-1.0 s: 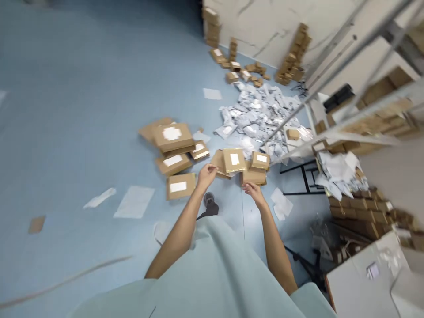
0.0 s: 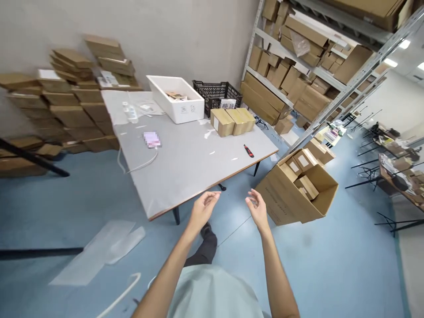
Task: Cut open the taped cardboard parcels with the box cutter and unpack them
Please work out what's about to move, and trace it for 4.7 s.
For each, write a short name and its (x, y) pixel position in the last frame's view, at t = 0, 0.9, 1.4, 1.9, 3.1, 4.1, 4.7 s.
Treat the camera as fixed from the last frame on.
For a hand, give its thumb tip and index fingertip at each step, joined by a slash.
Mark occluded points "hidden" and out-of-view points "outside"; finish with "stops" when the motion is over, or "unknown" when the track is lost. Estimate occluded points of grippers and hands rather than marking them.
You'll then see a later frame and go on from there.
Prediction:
taped cardboard parcel: (246, 119) (246, 119) (243, 113) (254, 120) (214, 155) (212, 150) (213, 150)
left hand: (219, 193)/(217, 198) (246, 113)/(245, 120) (247, 115)/(246, 122) (237, 122)/(237, 129) (210, 167)/(199, 164) (212, 161)/(205, 164) (200, 156)/(195, 157)
right hand: (245, 197)/(248, 189) (244, 121)/(250, 119) (241, 122)/(246, 118) (255, 126)/(261, 122) (224, 157)/(226, 154) unknown

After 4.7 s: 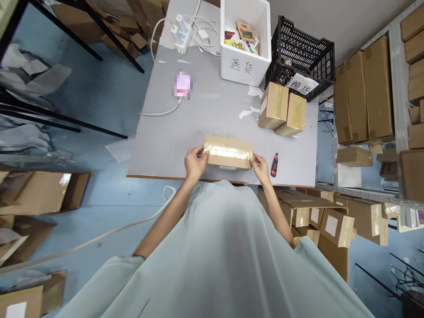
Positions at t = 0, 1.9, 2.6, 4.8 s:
taped cardboard parcel: (228, 153) (250, 162) (230, 151) (237, 145)
left hand: (207, 152)/(205, 147) (260, 174)/(264, 165) (213, 147)/(212, 144) (248, 158)/(251, 147)
right hand: (250, 159)/(250, 155) (266, 165)/(264, 168) (245, 144)/(248, 141) unknown

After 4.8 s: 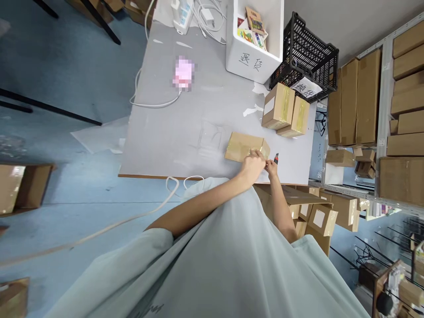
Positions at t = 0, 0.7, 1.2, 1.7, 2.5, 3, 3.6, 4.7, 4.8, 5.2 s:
taped cardboard parcel: (246, 148) (204, 144) (212, 142) (231, 148) (229, 148) (229, 148) (231, 149) (233, 153) stops
taped cardboard parcel: (278, 107) (278, 107) (278, 107) (278, 107) (293, 115) stops
taped cardboard parcel: (297, 117) (297, 117) (297, 117) (297, 117) (311, 122) stops
red and black box cutter: (276, 161) (276, 161) (276, 161) (276, 161) (276, 161) (276, 161) hidden (224, 154) stops
left hand: (257, 161)/(259, 150) (178, 136)/(178, 143) (181, 140)/(180, 138) (230, 136)/(218, 123) (288, 123)/(279, 117) (274, 132)/(269, 124) (215, 144)/(205, 134) (220, 156)/(218, 142) stops

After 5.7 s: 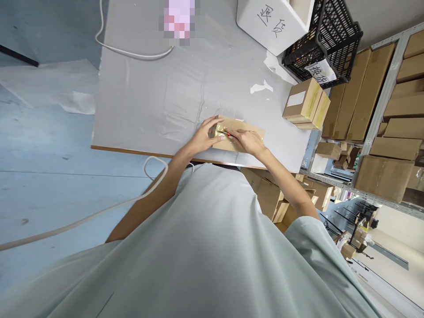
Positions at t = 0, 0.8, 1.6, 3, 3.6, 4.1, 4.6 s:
taped cardboard parcel: (238, 136) (238, 136) (234, 135) (237, 138) (240, 139) (230, 135) (260, 136)
red and black box cutter: (232, 135) (240, 135) (269, 144) (270, 147) (268, 146) (267, 149) (288, 136)
left hand: (227, 138)/(223, 120) (227, 138)/(222, 120) (225, 126)/(218, 118) (233, 126)/(223, 122) (239, 125)/(225, 123) (220, 116)/(205, 115) unknown
right hand: (230, 137)/(226, 129) (229, 137)/(226, 132) (266, 146)/(258, 141) (270, 149)/(263, 145) (267, 148)/(260, 144) (262, 141)/(259, 147) (281, 136)/(279, 136)

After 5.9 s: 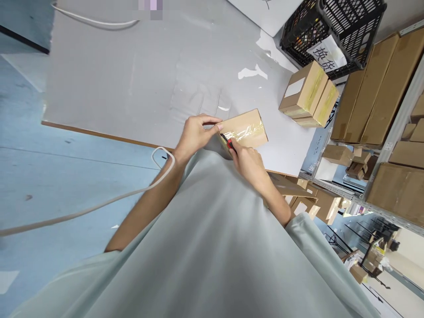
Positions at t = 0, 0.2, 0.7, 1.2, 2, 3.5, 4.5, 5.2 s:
taped cardboard parcel: (243, 133) (243, 133) (245, 134) (240, 129) (236, 135) (235, 131) stops
red and black box cutter: (230, 145) (230, 148) (260, 146) (264, 132) (272, 142) (228, 130) (245, 135) (272, 150)
left hand: (222, 125)/(222, 122) (222, 126)/(223, 122) (236, 128)/(241, 118) (256, 136)/(261, 127) (245, 142)/(250, 129) (216, 131)/(215, 112) (215, 129)/(214, 113) (221, 123)/(211, 110)
right hand: (232, 149)/(228, 138) (230, 155)/(228, 144) (257, 152)/(257, 139) (264, 135)/(264, 125) (267, 142)/(267, 140) (226, 133)/(226, 126) (251, 137)/(245, 137) (272, 151)/(269, 150)

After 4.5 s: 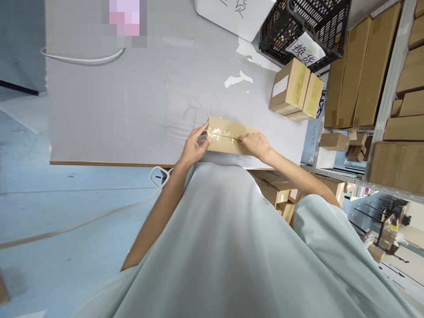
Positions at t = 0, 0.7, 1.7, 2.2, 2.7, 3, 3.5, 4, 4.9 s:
taped cardboard parcel: (232, 137) (230, 137) (241, 131) (242, 130) (243, 130) (243, 130) (244, 128) (246, 133) (242, 132)
red and black box cutter: (241, 139) (269, 148) (267, 134) (266, 130) (237, 140) (234, 141) (231, 140) (236, 148) (265, 141)
left hand: (213, 139)/(208, 123) (217, 132)/(205, 121) (220, 139)/(213, 118) (221, 139)/(221, 114) (222, 140)/(221, 115) (223, 140)/(222, 116) (222, 142)/(224, 118) (222, 144)/(231, 127) (224, 134)/(231, 114)
right hand: (247, 140)/(242, 141) (270, 150)/(266, 149) (260, 132)/(262, 137) (262, 130)/(262, 129) (237, 144)/(235, 134) (235, 144)/(234, 138) (237, 146)/(234, 146) (236, 151)/(234, 150) (265, 140)/(261, 138)

